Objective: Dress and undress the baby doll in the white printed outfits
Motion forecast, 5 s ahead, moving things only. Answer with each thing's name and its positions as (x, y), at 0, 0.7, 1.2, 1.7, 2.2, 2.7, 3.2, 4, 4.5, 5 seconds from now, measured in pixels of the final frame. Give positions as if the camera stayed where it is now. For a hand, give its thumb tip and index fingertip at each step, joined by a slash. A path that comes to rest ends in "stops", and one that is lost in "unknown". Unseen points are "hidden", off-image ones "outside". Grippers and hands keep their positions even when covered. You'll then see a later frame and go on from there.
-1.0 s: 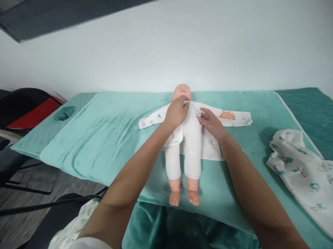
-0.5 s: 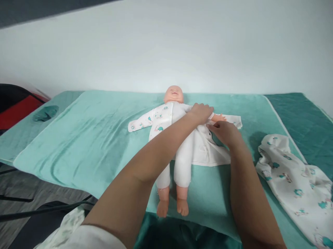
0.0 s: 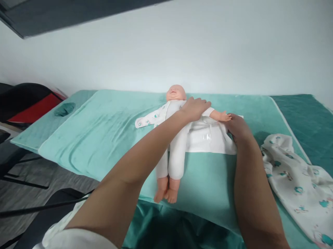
white printed baby jacket: (203, 131) (199, 128) (198, 128) (186, 123) (183, 120) (177, 124) (175, 124) (178, 123) stops
left hand: (198, 110)/(205, 109) (195, 112)/(199, 113) (200, 112)/(203, 106) unknown
right hand: (219, 120)/(222, 120) (226, 110)/(234, 117) (209, 115)/(212, 114) (196, 122)/(195, 119) (187, 132)/(189, 132) (188, 128)/(193, 134) (195, 138)/(197, 143) (195, 148)/(197, 142) (202, 156)/(205, 147) (197, 128)/(191, 128)

